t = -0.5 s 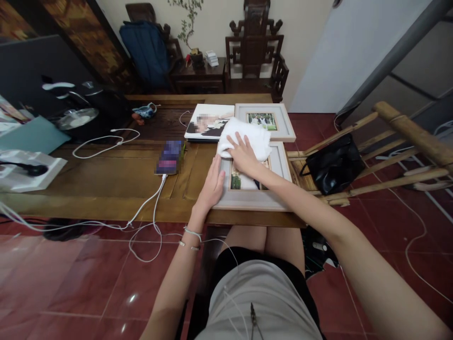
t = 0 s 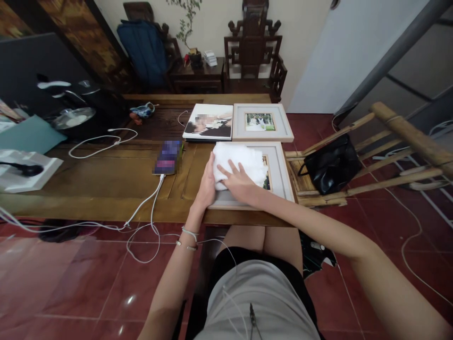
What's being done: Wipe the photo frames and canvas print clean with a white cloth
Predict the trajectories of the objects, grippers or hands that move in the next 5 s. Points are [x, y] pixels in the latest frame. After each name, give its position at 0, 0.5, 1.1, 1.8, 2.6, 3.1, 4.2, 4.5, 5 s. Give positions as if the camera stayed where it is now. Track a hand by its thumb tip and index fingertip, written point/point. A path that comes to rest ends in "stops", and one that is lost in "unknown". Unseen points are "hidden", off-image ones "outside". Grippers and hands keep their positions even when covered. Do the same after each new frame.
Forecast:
white cloth: [239, 166] [246, 178] [243, 184] [275, 191] [289, 162] [250, 170] [277, 170] [272, 197] [245, 143]
left hand: [209, 173]/[214, 153] [220, 171]/[222, 158] [213, 172]/[221, 157] [225, 173]/[229, 164] [221, 176]/[234, 168] [220, 172]/[223, 158] [217, 181]/[232, 169] [220, 178]/[230, 166] [224, 176]/[230, 165]
right hand: [231, 184]/[222, 184] [241, 195]/[228, 196] [238, 201]/[224, 202] [266, 212]/[254, 211] [301, 183]/[277, 179] [249, 188]/[235, 188] [281, 190]/[264, 186] [279, 219]/[254, 215] [245, 159]/[230, 156]

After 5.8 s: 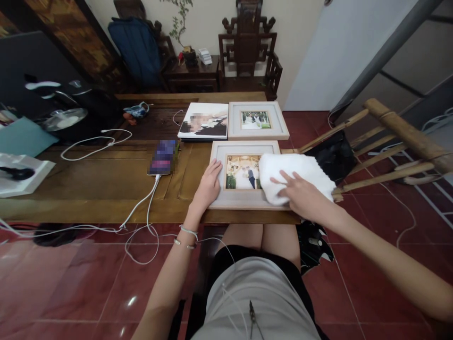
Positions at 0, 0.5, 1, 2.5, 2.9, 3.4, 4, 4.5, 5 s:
white cloth: [293, 179] [281, 152] [281, 189] [265, 156] [262, 160] [253, 184] [241, 167] [266, 191] [302, 189]
left hand: [216, 178]/[226, 164] [216, 179]/[226, 165] [216, 178]/[226, 165] [216, 178]/[225, 166] [216, 178]/[225, 165] [217, 175]/[226, 165] [216, 171]/[216, 153] [217, 175]/[222, 160] [222, 176]/[226, 165]
right hand: [296, 197]/[277, 197] [281, 170]/[264, 163] [280, 209]/[262, 205] [258, 176]/[244, 167] [262, 177]/[244, 174] [257, 203]/[233, 199] [236, 188]/[221, 186] [258, 214]/[245, 209] [295, 212]/[279, 210]

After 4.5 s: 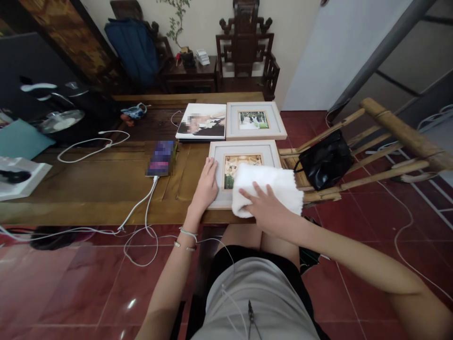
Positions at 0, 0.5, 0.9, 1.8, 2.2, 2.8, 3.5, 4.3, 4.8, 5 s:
white cloth: [265, 191] [301, 188] [291, 157] [266, 202] [259, 150] [262, 194] [259, 148] [260, 143] [255, 192] [245, 192]
right hand: [257, 213]/[244, 209] [294, 211]/[278, 209] [289, 173]/[272, 169] [269, 220]/[253, 220] [257, 169]/[244, 161] [265, 215]/[244, 211] [254, 168]/[242, 162] [254, 161]/[241, 152] [253, 213]/[233, 209] [239, 214]/[222, 208]

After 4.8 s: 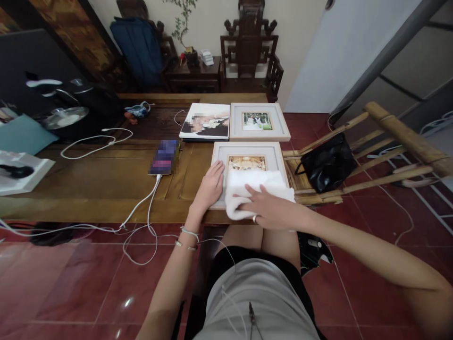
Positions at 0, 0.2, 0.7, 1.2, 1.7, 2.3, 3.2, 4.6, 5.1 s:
white cloth: [257, 193] [247, 192] [244, 142] [286, 150] [288, 163] [295, 189] [294, 191] [282, 141] [286, 165]
right hand: [255, 214]/[234, 209] [241, 214]/[224, 209] [235, 159]/[228, 158] [279, 167]/[268, 162] [294, 175]/[276, 171] [294, 207]/[278, 206] [284, 213]/[269, 207] [279, 156]/[266, 154] [293, 184]/[272, 179]

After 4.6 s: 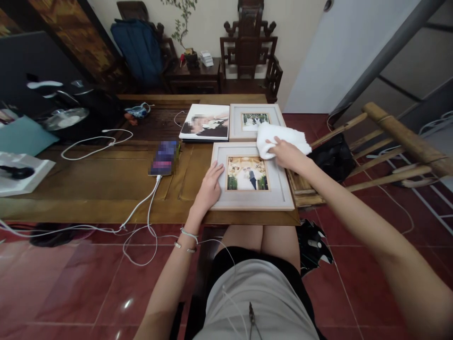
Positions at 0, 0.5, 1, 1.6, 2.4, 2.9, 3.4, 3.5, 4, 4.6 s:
white cloth: [282, 142] [286, 166] [273, 165] [266, 161] [254, 199] [243, 146] [246, 193] [252, 195] [272, 194] [292, 192]
left hand: [217, 179]/[228, 168] [217, 179]/[227, 167] [217, 178]/[228, 167] [217, 180]/[228, 168] [219, 177]/[226, 167] [219, 171]/[221, 159] [218, 170]/[223, 162] [222, 172]/[225, 165] [221, 175]/[226, 167] [218, 176]/[226, 166]
right hand: [278, 156]/[266, 155] [292, 185]/[272, 179] [268, 183]/[258, 179] [266, 180]/[249, 173] [256, 220]/[237, 218] [238, 164]/[226, 159] [237, 216]/[226, 214] [244, 217]/[235, 216] [265, 216]/[253, 215] [295, 214]/[277, 217]

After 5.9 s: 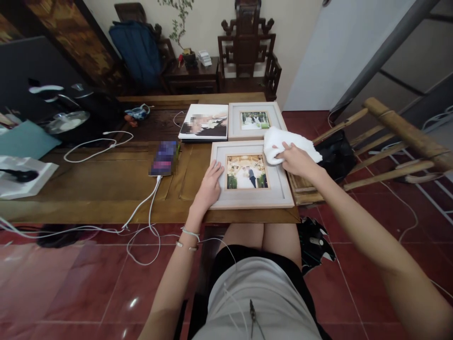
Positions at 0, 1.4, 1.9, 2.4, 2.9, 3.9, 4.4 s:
white cloth: [290, 147] [280, 138] [293, 193] [271, 142] [273, 193] [258, 195] [240, 144]
right hand: [288, 161]/[274, 159] [271, 149]/[263, 147] [293, 210]/[274, 210] [264, 159]/[255, 153] [275, 209]/[256, 208] [260, 213]/[240, 214] [237, 160]/[226, 158]

